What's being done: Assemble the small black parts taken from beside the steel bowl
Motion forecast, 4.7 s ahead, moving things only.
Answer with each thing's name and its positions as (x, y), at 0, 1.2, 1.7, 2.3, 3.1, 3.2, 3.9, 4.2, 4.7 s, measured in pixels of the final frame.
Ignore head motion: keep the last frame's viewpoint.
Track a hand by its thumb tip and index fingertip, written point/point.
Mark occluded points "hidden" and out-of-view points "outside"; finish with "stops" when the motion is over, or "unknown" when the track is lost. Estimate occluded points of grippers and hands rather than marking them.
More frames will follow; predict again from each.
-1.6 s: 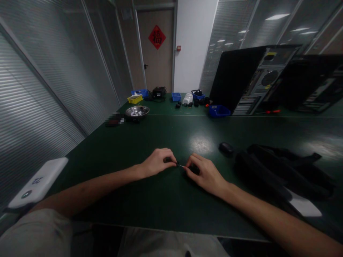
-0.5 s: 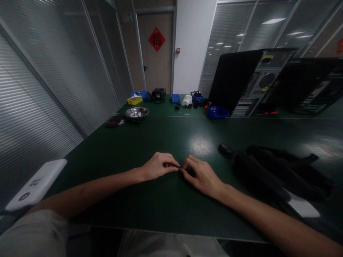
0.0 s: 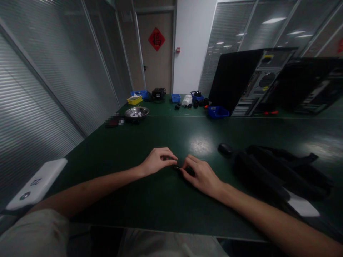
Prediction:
small black part: (175, 169) (144, 133) (122, 128) (121, 127) hidden hidden hidden hidden hidden
small black part: hidden hidden hidden hidden hidden hidden (128, 131) (175, 163) (177, 169)
left hand: (177, 164)/(178, 162) (144, 136)/(146, 131) (123, 130)/(123, 127) (123, 130)/(123, 128) (122, 130)/(122, 128) (122, 130)/(122, 128) (129, 131)/(129, 131) (171, 164)/(172, 162) (177, 173)/(181, 167)

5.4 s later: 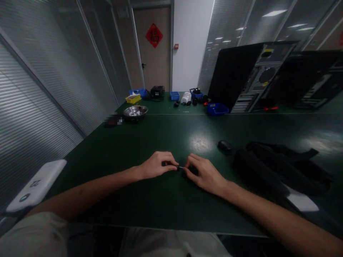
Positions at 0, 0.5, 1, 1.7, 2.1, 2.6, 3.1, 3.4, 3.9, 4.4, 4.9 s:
small black part: (177, 168) (176, 168) (177, 168) (177, 168) (174, 168) (177, 170) (169, 153) (138, 130) (110, 128) (108, 128) hidden
left hand: (176, 170)/(180, 167) (177, 170)/(180, 166) (177, 171)/(180, 166) (177, 169)/(180, 166) (174, 160)/(178, 158) (177, 173)/(182, 166) (166, 155)/(171, 152) (138, 135)/(140, 131) (111, 129)/(112, 128) (108, 129)/(110, 128) (108, 128)/(109, 129)

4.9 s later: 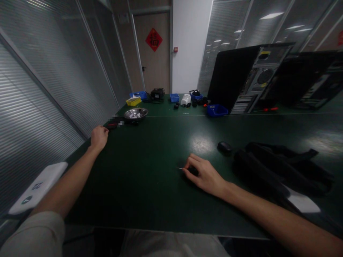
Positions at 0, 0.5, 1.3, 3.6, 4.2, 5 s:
small black part: hidden hidden hidden (111, 130) (176, 162) (175, 168)
left hand: (109, 131)/(110, 132) (109, 131)/(108, 132) (109, 131)/(109, 131) (112, 131)/(110, 132) (173, 162)/(178, 159) (175, 171)/(177, 167)

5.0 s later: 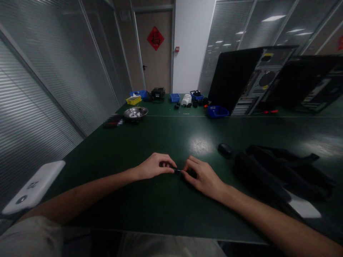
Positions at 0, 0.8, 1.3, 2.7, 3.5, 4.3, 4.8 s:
small black part: (175, 170) (176, 172) (174, 174) (113, 129) hidden hidden hidden
left hand: (175, 173)/(177, 169) (176, 174)/(178, 169) (175, 167)/(179, 164) (116, 130)/(117, 128) (115, 130)/(116, 128) (116, 130)/(115, 130) (148, 142)/(148, 141)

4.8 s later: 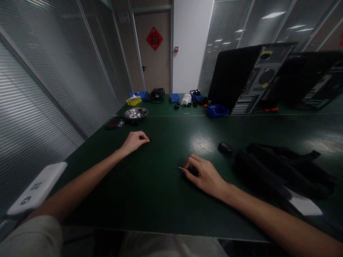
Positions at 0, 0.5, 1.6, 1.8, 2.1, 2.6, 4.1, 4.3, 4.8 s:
small black part: (149, 140) (175, 167) (176, 170) (177, 170) (175, 170) (175, 167) (116, 130) hidden hidden
left hand: (148, 142)/(148, 141) (175, 170)/(178, 162) (177, 172)/(180, 169) (177, 170)/(178, 167) (173, 164)/(174, 160) (173, 170)/(178, 166) (117, 130)/(119, 130) (116, 131)/(118, 130) (115, 131)/(116, 128)

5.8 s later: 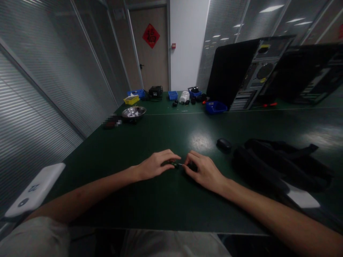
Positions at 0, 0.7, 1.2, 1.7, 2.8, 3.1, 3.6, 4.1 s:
small black part: (176, 166) (177, 167) (176, 168) (176, 168) (176, 165) (171, 158) (119, 129) (114, 130)
left hand: (172, 166)/(180, 159) (176, 170)/(179, 166) (175, 170)/(178, 167) (175, 170)/(179, 166) (173, 167)/(179, 163) (168, 160)/(174, 157) (122, 131)/(122, 127) (115, 130)/(116, 129)

